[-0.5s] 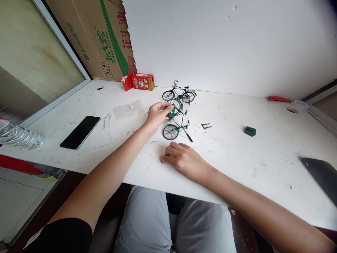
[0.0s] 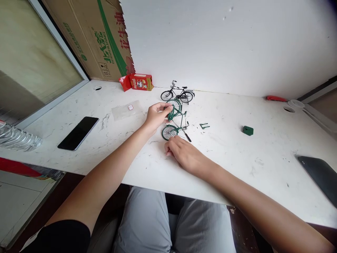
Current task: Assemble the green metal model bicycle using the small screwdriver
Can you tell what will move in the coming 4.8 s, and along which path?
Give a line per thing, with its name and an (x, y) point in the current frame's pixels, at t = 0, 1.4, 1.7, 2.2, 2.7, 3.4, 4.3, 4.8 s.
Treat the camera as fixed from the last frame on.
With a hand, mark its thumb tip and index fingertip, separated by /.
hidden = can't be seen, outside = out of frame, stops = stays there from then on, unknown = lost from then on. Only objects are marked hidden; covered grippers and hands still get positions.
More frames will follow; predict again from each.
green model bicycle: (175, 120) (188, 132) (188, 132) (187, 130) (187, 130) (188, 130) (189, 128) (192, 129)
thin silver screwdriver: (167, 154) (199, 124) (199, 124) (199, 124) (199, 123) (200, 123) (201, 119) (204, 119)
left hand: (175, 106)/(172, 106) (195, 119)/(192, 118) (196, 119)/(192, 119) (196, 119)/(193, 118) (197, 122)/(193, 117) (196, 123)/(189, 105) (195, 122)/(188, 115) (198, 126)/(192, 118)
right hand: (171, 150)/(169, 156) (206, 117)/(201, 122) (206, 118)/(201, 123) (206, 119)/(203, 122) (205, 118)/(202, 122) (207, 119)/(204, 122) (203, 117)/(203, 118) (206, 117)/(210, 133)

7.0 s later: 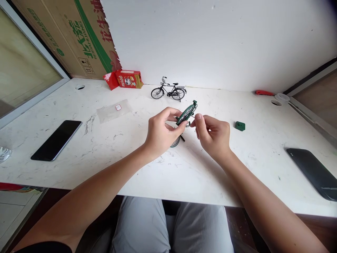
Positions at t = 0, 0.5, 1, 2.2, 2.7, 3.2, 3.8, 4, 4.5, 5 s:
thin silver screwdriver: (193, 117) (194, 118) (194, 119) (191, 118) (193, 118) (189, 121) (189, 119) (190, 120) (188, 121) (187, 122)
left hand: (188, 123)/(183, 117) (187, 124)/(182, 117) (185, 124)/(182, 117) (188, 120)/(181, 120) (188, 117)/(182, 117) (182, 113)/(176, 115) (183, 114)/(180, 114) (183, 116)/(179, 117) stops
right hand: (198, 116)/(192, 130) (198, 114)/(194, 131) (199, 114)/(193, 131) (191, 121)/(188, 116) (193, 120)/(188, 113) (191, 123)/(189, 121) (193, 120)/(190, 118) (194, 119)/(190, 119) (194, 120)/(188, 121) (192, 122)/(187, 124)

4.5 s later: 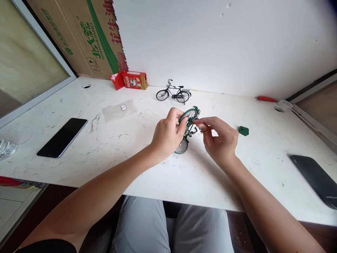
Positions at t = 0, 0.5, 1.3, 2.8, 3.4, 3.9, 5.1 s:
green model bicycle: (187, 129) (187, 129) (188, 129) (191, 123) (195, 118) (198, 120) (197, 124)
thin silver screwdriver: (194, 124) (194, 125) (195, 124) (198, 125) (199, 123) (202, 125) hidden
left hand: (189, 119)/(184, 120) (188, 119)/(184, 121) (189, 119)/(184, 121) (192, 122)/(187, 124) (192, 122)/(190, 121) (196, 125)/(194, 123) (195, 127)/(204, 105)
right hand: (201, 123)/(195, 124) (199, 125)/(193, 126) (198, 127)/(195, 126) (204, 123)/(198, 138) (203, 126)/(199, 129) (206, 126)/(199, 132) (202, 132)/(224, 110)

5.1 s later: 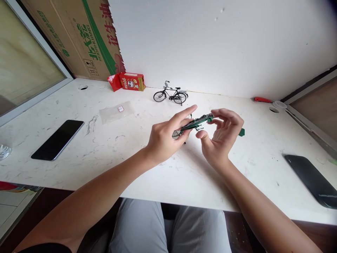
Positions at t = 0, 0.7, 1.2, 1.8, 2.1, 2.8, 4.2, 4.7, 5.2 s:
green model bicycle: (192, 125) (195, 127) (195, 128) (188, 129) (188, 126) (188, 124) (193, 121) (177, 118) (160, 109)
left hand: (190, 128)/(198, 106) (186, 128)/(199, 122) (189, 130)/(200, 122) (190, 131)/(193, 123) (187, 128)/(193, 120) (184, 123)/(187, 120) (193, 127)/(191, 123) (177, 118)/(174, 115) (154, 108)/(152, 107)
right hand: (197, 133)/(218, 111) (196, 140)/(203, 125) (192, 134)/(200, 125) (189, 129)/(192, 124) (190, 130)/(197, 117) (192, 129)/(193, 121) (187, 130)/(186, 122) (186, 134)/(179, 124) (180, 135)/(172, 134)

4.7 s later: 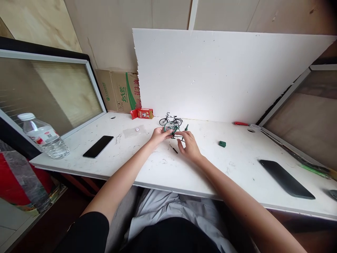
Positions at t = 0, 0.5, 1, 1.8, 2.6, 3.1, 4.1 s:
green model bicycle: (174, 131) (164, 127) (162, 129) (161, 128) (157, 128) (155, 132) (156, 133)
left hand: (174, 130)/(172, 130) (160, 126)/(159, 126) (159, 126)/(157, 126) (159, 125)/(157, 126) (154, 125)/(153, 125) stops
right hand: (180, 140)/(175, 134) (177, 145)/(172, 144) (177, 141)/(173, 142) (171, 141)/(171, 144) (174, 142)/(169, 141) (172, 143)/(169, 142) (170, 143)/(170, 146)

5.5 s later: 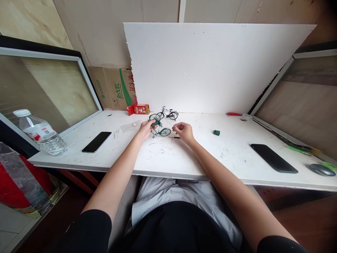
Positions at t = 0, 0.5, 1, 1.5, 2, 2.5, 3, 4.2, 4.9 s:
green model bicycle: (159, 127) (164, 130) (165, 130) (166, 127) (166, 128) (166, 129) (166, 130) (170, 128) (170, 129)
thin silver screwdriver: (173, 129) (176, 124) (177, 121) (167, 127) (167, 127) (168, 127) hidden hidden hidden
left hand: (156, 120)/(154, 121) (161, 124)/(160, 124) (163, 126)/(162, 124) (166, 125)/(164, 123) (167, 127)/(165, 124) (167, 129)/(166, 126) (168, 129)/(166, 128) (167, 131)/(167, 126) (168, 132)/(168, 127)
right hand: (173, 126)/(174, 128) (177, 124)/(174, 123) (179, 122)/(176, 122) (167, 127)/(164, 127) (168, 128)/(166, 128) (168, 129)/(166, 129) (167, 130)/(168, 132) (168, 128)/(171, 134) (167, 128)/(173, 135)

